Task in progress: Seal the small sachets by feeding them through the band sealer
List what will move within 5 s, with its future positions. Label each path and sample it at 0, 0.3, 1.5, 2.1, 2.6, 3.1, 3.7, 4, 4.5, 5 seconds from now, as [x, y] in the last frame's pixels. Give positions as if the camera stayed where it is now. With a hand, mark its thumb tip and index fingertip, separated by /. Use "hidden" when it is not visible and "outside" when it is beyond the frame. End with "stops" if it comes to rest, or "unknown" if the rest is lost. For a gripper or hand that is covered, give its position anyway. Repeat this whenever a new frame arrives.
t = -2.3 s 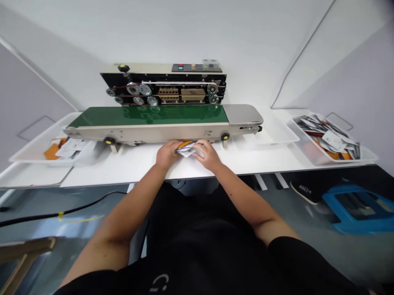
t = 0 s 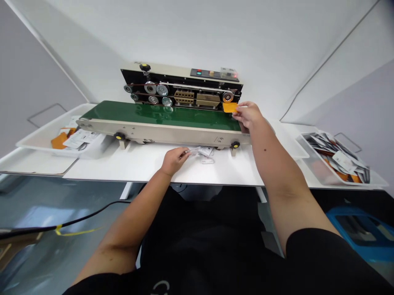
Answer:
orange sachet: [230, 107] [80, 112] [80, 112] [80, 112] [80, 112] [80, 112] [80, 112] hidden hidden hidden
small stack of white sachets: [202, 152] [198, 152] [204, 158] [204, 157] [203, 155] [204, 156] [207, 156] [208, 159] [204, 161] [208, 159]
white sachet: hidden [191, 148] [231, 108] [127, 106] stops
white sachet: hidden hidden hidden hidden [199, 154] [224, 121] [204, 113] stops
white sachet: hidden hidden hidden hidden hidden hidden hidden hidden [203, 153] [225, 112]
left hand: [189, 153]/[189, 152] [186, 150]/[185, 149] [199, 169]/[204, 156] [193, 152]/[194, 153] [193, 153]/[192, 153] [197, 157]/[197, 152] [200, 165]/[204, 152] [200, 156]/[201, 154] [200, 163]/[203, 159] [204, 171]/[208, 156]
right hand: [235, 109]/[240, 105] [235, 105]/[238, 106] [236, 112]/[239, 110] [215, 156]/[214, 151] [207, 153]/[207, 153] [244, 110]/[246, 110] [239, 100]/[243, 100] [220, 147]/[222, 143] [205, 153]/[205, 155] [242, 106]/[240, 108]

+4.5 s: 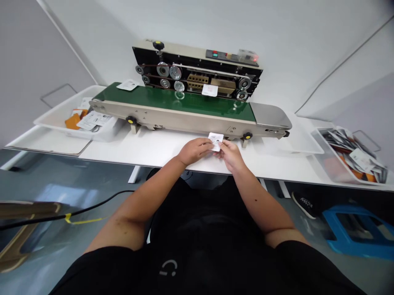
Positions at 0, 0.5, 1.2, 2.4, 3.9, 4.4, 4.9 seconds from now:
white sachet: [215, 141] [253, 94] [119, 82] [119, 82] [119, 82] [119, 82] hidden
white sachet: hidden hidden [214, 145] [157, 78] stops
white sachet: hidden hidden hidden [216, 147] [247, 94] [238, 87] [238, 87]
left hand: [211, 151]/[213, 147] [213, 160]/[218, 145] [212, 156]/[214, 140] [214, 153]/[216, 149] [210, 145]/[208, 143] stops
right hand: [217, 141]/[215, 144] [258, 94]/[256, 96] [253, 90]/[252, 92] unknown

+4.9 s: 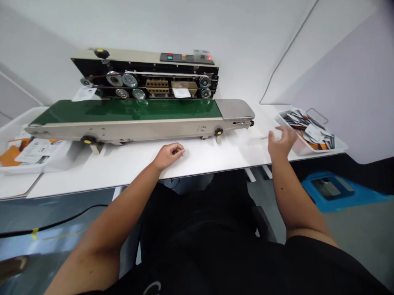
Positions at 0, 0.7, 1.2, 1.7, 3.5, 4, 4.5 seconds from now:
empty translucent plastic tray: [262, 127] [262, 127] [266, 141] [264, 123] [329, 85] [368, 108] [368, 114]
right hand: [270, 134]/[274, 129] [301, 146]/[296, 140] [263, 143]/[264, 132] [249, 134]/[252, 137] [320, 118]/[318, 120] [351, 138]/[344, 136] [347, 143]/[343, 141]

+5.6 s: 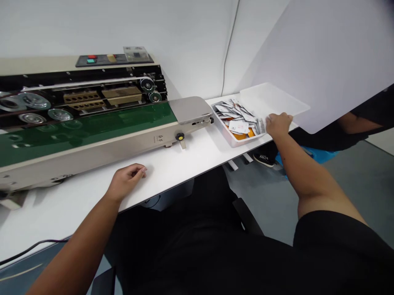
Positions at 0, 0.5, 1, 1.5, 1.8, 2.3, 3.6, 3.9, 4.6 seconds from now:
empty translucent plastic tray: [273, 104] [263, 108] [266, 112] [260, 117] stops
plastic tray full of sachets: [238, 120] [232, 122] [231, 127] stops
bunch of white and orange sachets: hidden hidden hidden hidden [227, 110] [228, 107] [244, 70] [172, 170] [155, 179]
left hand: [145, 170]/[144, 172] [145, 170]/[144, 172] [145, 170]/[145, 174] [146, 170]/[146, 174] [146, 171]/[146, 174] [145, 172]/[147, 174] [146, 172]/[147, 174] [136, 170]/[137, 172] [151, 181]/[150, 167]
right hand: [267, 119]/[269, 121] [265, 118]/[266, 120] [263, 125]/[265, 124] [229, 121]/[237, 103] [225, 121]/[229, 108] [231, 115]/[234, 113] [238, 82]/[244, 75] [181, 172]/[172, 163] [160, 193]/[154, 168]

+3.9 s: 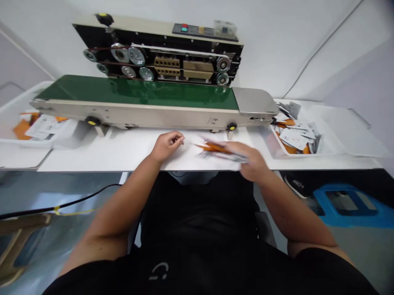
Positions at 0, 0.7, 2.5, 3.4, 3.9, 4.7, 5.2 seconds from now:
bunch of white and orange sachets: [220, 151] [193, 153] [195, 152] [195, 149] stops
white sachet: hidden hidden hidden [211, 149] [223, 127] [116, 73] [116, 73]
left hand: [184, 138]/[183, 141] [192, 153]/[193, 141] [190, 174]/[199, 153] [194, 163]/[198, 146] stops
right hand: [229, 157]/[222, 145] [194, 167]/[195, 143] [235, 83]/[233, 83] [210, 156]/[212, 141] [225, 129]/[227, 111] [217, 131]/[211, 126] [207, 146]/[201, 135]

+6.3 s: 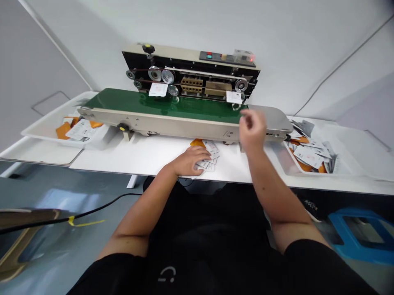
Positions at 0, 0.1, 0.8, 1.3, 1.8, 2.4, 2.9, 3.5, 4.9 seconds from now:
bunch of white and orange sachets: [206, 155] [206, 155] [199, 159] [201, 163] [204, 157] [203, 158] [200, 159] [200, 158] [200, 162]
white sachet: hidden hidden [203, 150] [206, 144] [258, 98] [227, 96] stops
white sachet: hidden hidden hidden hidden hidden [214, 155] [221, 174] [247, 97] [188, 92]
left hand: [204, 170]/[213, 160] [204, 168]/[212, 162] [196, 147]/[197, 146] [201, 158]/[205, 156] [205, 161]/[207, 154] [207, 167]/[210, 153] [204, 160]/[208, 153] [202, 158]/[206, 150] [201, 152]/[205, 141]
right hand: [239, 120]/[236, 115] [223, 147]/[217, 138] [213, 163]/[210, 153] [212, 150]/[210, 143] [260, 98]/[259, 97] [216, 157]/[211, 148] [226, 182]/[220, 178] [252, 98]/[254, 98] [276, 94]/[282, 94]

